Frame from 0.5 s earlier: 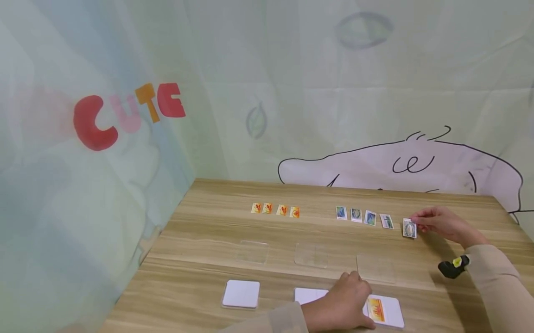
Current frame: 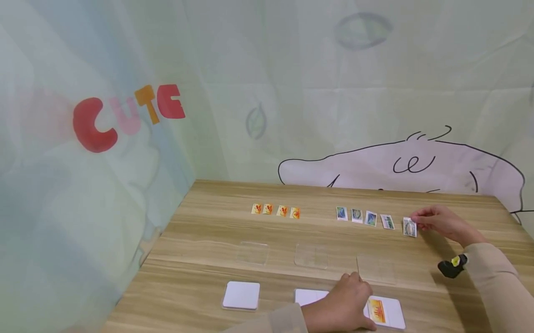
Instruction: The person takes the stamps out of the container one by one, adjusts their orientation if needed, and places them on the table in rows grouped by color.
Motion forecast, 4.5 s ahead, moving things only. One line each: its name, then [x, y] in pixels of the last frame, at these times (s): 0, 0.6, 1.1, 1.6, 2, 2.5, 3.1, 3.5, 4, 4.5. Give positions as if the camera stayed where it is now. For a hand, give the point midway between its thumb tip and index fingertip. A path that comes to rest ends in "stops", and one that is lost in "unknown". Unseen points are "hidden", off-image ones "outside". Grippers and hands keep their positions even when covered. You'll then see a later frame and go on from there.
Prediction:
blue-green stamp with white border: [410, 227] [406, 225] [404, 223] [403, 223] stops
right hand: [398, 219] [395, 216] [393, 215] [391, 214] stops

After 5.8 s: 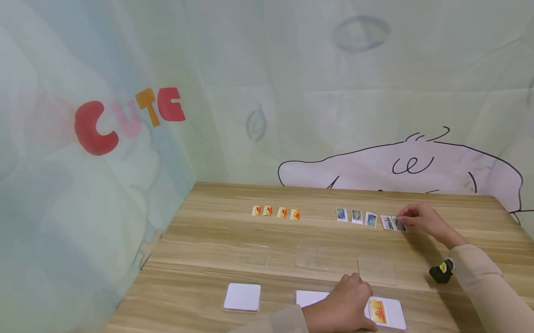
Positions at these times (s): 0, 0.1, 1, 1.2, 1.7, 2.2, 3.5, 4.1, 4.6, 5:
right hand: [385, 218] [385, 218] [382, 223] [381, 224] [380, 226] [379, 230] [376, 246] [376, 258] [376, 263] [376, 267]

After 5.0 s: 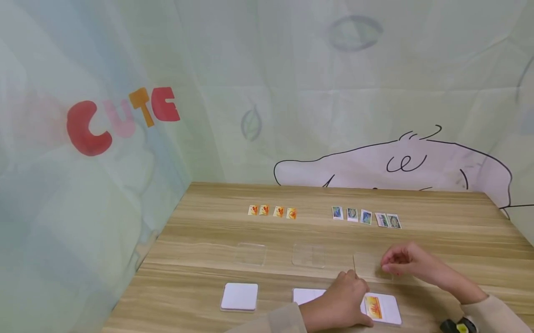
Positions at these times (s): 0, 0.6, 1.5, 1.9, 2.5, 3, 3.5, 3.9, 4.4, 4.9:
right hand: [371, 264] [369, 269] [367, 279] [366, 282] [364, 287] [363, 290] [363, 293] stops

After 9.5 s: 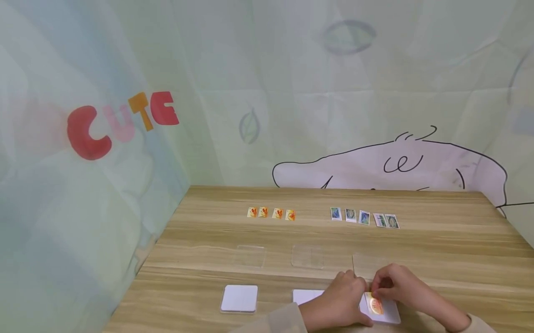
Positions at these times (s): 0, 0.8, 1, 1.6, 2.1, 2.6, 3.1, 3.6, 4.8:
orange and yellow stamp: [375, 303] [375, 303] [376, 302] [377, 299] [379, 298] [381, 294] [382, 290] [382, 282] [375, 261]
right hand: [361, 291] [362, 290] [362, 289] [364, 287] [366, 285] [370, 282] [371, 277] [370, 270] [365, 251]

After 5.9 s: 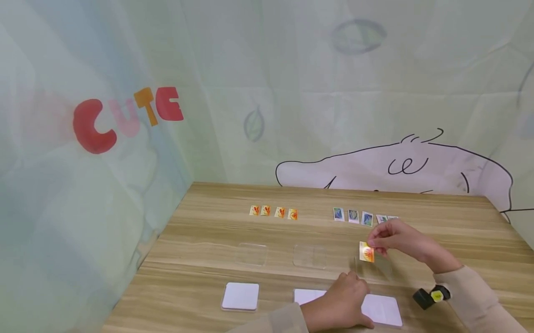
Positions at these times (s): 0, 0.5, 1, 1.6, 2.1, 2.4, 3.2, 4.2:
orange and yellow stamp: [366, 252] [362, 247] [358, 244] [352, 240] [347, 237] [345, 234] [340, 230] [333, 226]
right hand: [357, 243] [352, 238] [348, 236] [343, 232] [338, 229] [336, 227] [331, 223] [325, 219]

